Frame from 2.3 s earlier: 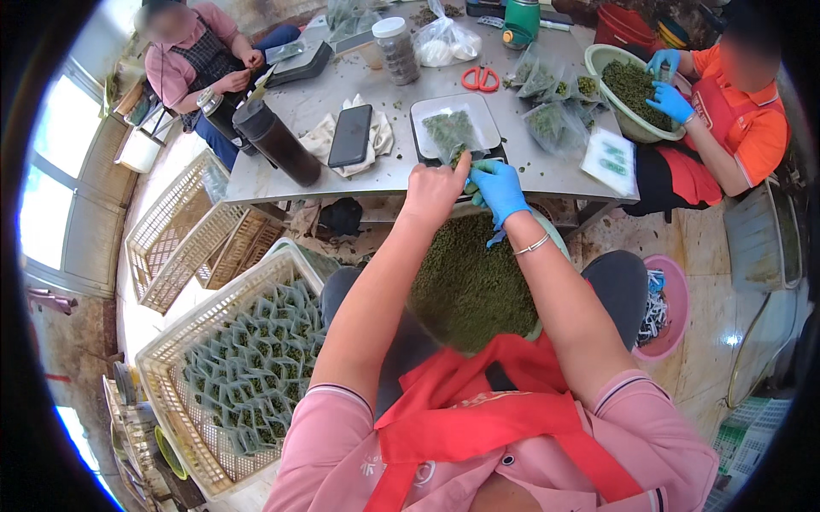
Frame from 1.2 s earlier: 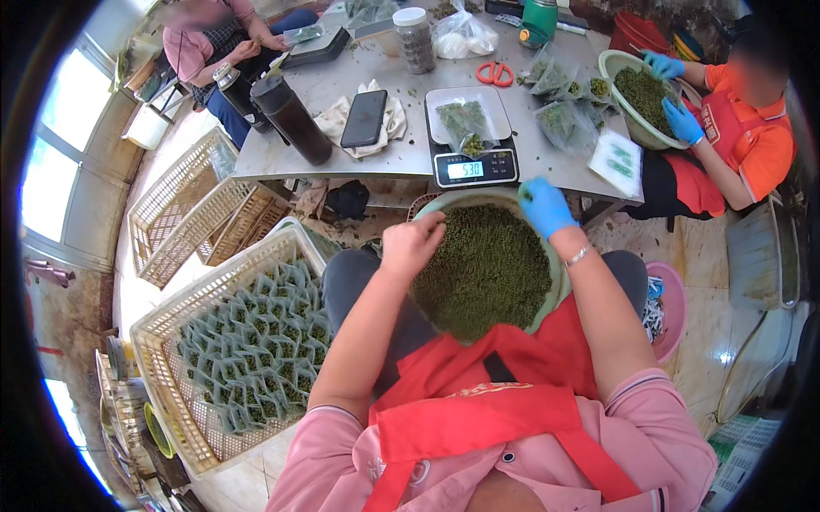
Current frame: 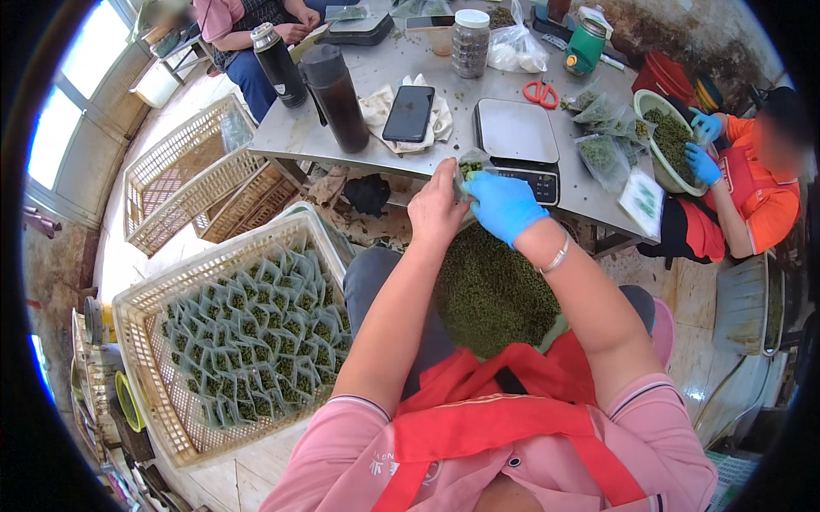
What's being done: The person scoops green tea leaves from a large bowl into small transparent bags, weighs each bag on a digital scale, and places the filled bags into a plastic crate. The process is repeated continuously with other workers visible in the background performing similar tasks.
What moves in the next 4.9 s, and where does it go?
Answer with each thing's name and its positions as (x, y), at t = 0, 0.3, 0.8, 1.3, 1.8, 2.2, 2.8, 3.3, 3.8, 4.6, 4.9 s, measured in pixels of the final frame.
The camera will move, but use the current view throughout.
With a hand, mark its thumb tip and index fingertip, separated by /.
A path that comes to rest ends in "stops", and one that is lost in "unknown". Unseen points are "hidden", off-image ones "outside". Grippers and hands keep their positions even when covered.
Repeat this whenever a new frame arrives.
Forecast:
small clear bag of greens: (471, 170) (476, 169) (454, 168) (207, 324) (198, 392) (193, 400) hidden hidden hidden hidden hidden
small clear bag of greens: (602, 160) (602, 160) (601, 154) (511, 129) (509, 131) (509, 131) (509, 131) (511, 135) stops
left hand: (459, 197)/(452, 165) (460, 200)/(462, 166) (452, 173)/(435, 166) (211, 326)/(205, 312) (197, 392)/(185, 387) (194, 393)/(168, 378) (450, 251)/(459, 240) (473, 244)/(474, 233) (481, 248)/(483, 218) (496, 259)/(496, 253) (497, 273)/(503, 261)
right hand: (477, 196)/(466, 185) (471, 202)/(472, 198) (594, 164)/(593, 154) (522, 162)/(516, 143) (496, 272)/(487, 261) (485, 306)/(488, 293) (524, 193)/(521, 159) (522, 188)/(523, 160) (523, 214)/(524, 207) (534, 193)/(529, 194) (535, 207)/(535, 188)

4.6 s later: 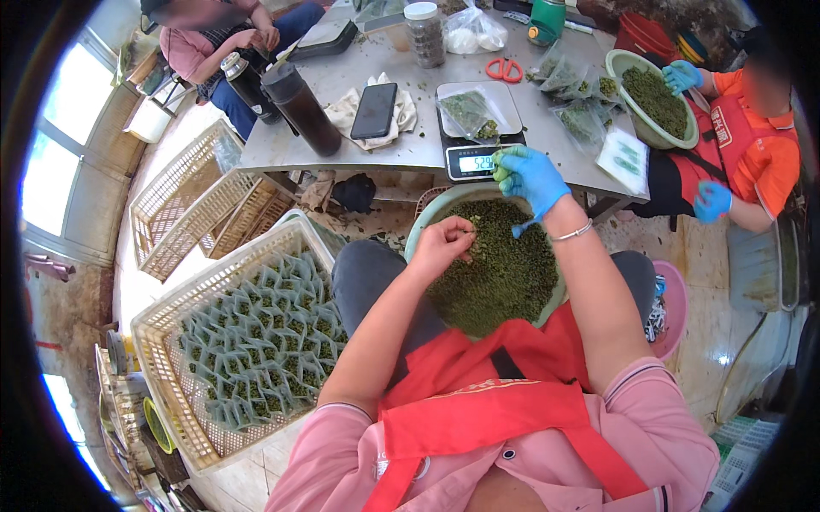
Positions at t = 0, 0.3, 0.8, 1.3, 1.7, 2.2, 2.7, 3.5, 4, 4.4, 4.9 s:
small clear bag of greens: (469, 113) (469, 113) (444, 117) (424, 158) (414, 161) (410, 160) (227, 287) (200, 388) hidden hidden hidden
small clear bag of greens: (548, 68) (548, 68) (548, 68) (548, 68) (548, 68) (524, 61) (471, 118) stops
left hand: (473, 237)/(473, 232) (474, 251)/(479, 238) (436, 178)/(407, 150) (428, 191)/(407, 156) (426, 177)/(391, 163) (419, 166)/(388, 164) (229, 294)/(220, 285) (199, 389)/(182, 383) (419, 242)/(418, 232) (444, 233)/(442, 226) (482, 239)/(481, 219)
right hand: (498, 166)/(495, 169) (503, 180)/(501, 162) (452, 138)/(456, 135) (432, 183)/(427, 178) (482, 103)/(473, 89) (535, 59)/(537, 49) (510, 197)/(500, 183) (488, 259)/(491, 239) (498, 237)/(495, 222) (491, 155)/(482, 135) (491, 219)/(492, 211)

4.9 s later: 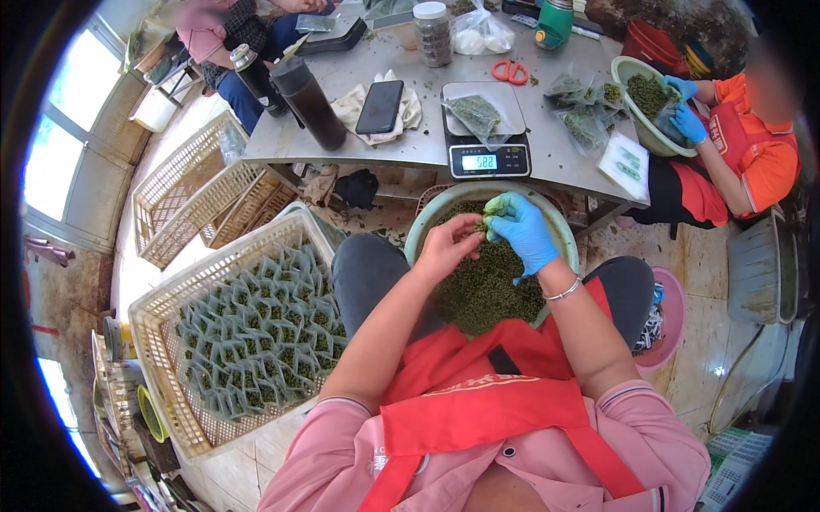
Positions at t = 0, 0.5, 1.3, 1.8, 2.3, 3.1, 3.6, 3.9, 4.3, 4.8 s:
small clear bag of greens: (475, 115) (475, 115) (475, 115) (475, 115) (475, 115) (440, 160) (430, 164) (408, 156) (314, 201) (188, 416)
small clear bag of greens: (582, 128) (582, 128) (582, 128) (582, 128) (582, 128) (582, 128) (582, 128) (586, 126) (510, 93) (472, 113)
left hand: (482, 237)/(482, 218) (463, 249)/(461, 236) (473, 244)/(471, 234) (472, 241)/(470, 232) (475, 242)/(473, 232) (437, 185)/(418, 154) (428, 182)/(412, 155) (418, 163)/(393, 155) (305, 214)/(303, 205) (192, 412)/(188, 418)
right hand: (492, 217)/(493, 209) (523, 217)/(521, 210) (502, 179)/(503, 175) (495, 185)/(493, 165) (504, 185)/(503, 176) (445, 179)/(442, 178) (455, 191)/(443, 175) (590, 154)/(595, 136) (530, 108)/(523, 93) (505, 185)/(496, 174)

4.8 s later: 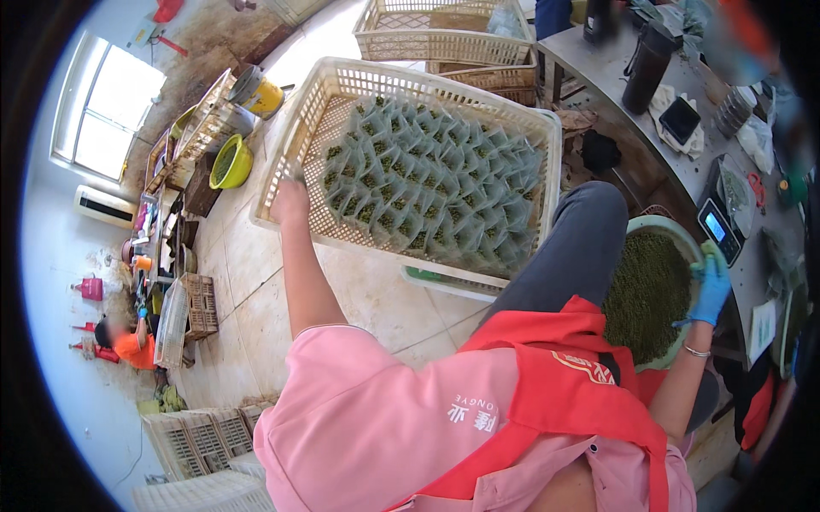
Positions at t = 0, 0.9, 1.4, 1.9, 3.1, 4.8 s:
small clear bag of greens: (734, 192) (734, 192) (734, 192) (735, 193) (732, 193) (700, 195)
left hand: (299, 182)/(286, 184) (652, 295)/(672, 271) (654, 292)/(658, 280) (668, 234)/(668, 228) (706, 216)/(724, 214) (669, 199)/(686, 179)
right hand: (708, 258)/(708, 245) (655, 296)/(660, 288) (699, 266)/(704, 255) (722, 230)/(728, 220) (725, 246)/(723, 243) (680, 211)/(680, 205)

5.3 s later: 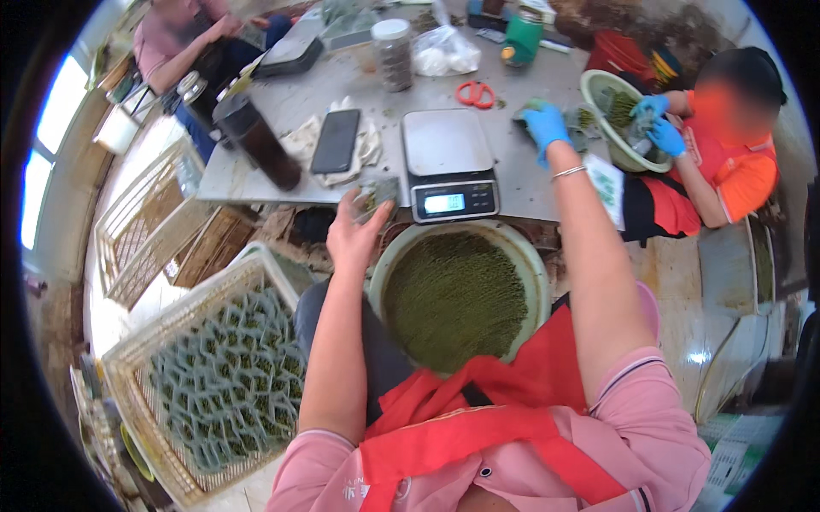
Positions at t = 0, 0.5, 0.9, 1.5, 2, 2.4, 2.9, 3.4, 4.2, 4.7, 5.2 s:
small clear bag of greens: (374, 198) (347, 221) (154, 370) (189, 451) (192, 434) (192, 442) hidden hidden hidden hidden hidden
small clear bag of greens: (532, 115) (447, 156) (457, 154) stops
left hand: (386, 207)/(354, 193) (329, 223)/(330, 216) (144, 382)/(151, 377) (183, 449)/(172, 445) (190, 438)/(182, 440) (192, 447)/(185, 447) (282, 324)/(278, 304) (433, 300)/(430, 292) (435, 295)/(433, 288) (435, 295)/(433, 288) (448, 293)/(447, 286)
right hand: (527, 113)/(526, 104) (477, 211)/(474, 183) (457, 268)/(445, 259) (432, 281)/(421, 275) (447, 286)/(439, 281) (452, 306)/(453, 288) (450, 302)/(451, 295) (485, 209)/(473, 184) (475, 197)/(478, 184) (474, 181)/(475, 172) (463, 280)/(461, 271)

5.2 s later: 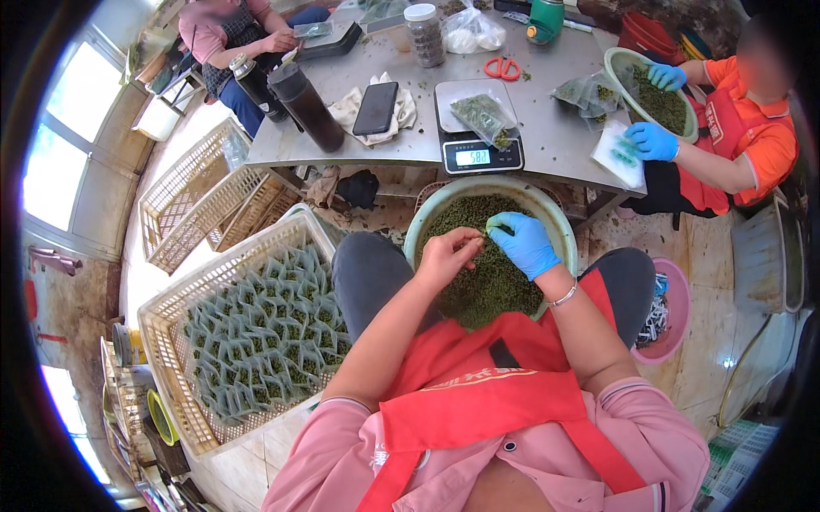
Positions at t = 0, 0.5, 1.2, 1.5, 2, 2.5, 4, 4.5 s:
green sprig: hidden hidden (501, 192) (489, 227) (500, 201) (487, 226) hidden hidden
left hand: (478, 243)/(479, 238) (487, 266)/(484, 255) (476, 236)/(467, 212) (474, 242)/(472, 228) (467, 234)/(468, 230) (472, 239)/(472, 240) (475, 239)/(476, 241) (485, 271)/(480, 253)
right hand: (493, 231)/(492, 224) (504, 225)/(502, 219) (515, 198)/(512, 194) (506, 218)/(502, 213) (516, 207)/(514, 205) (501, 226)/(501, 220) (485, 242)/(483, 236) (512, 183)/(513, 166)

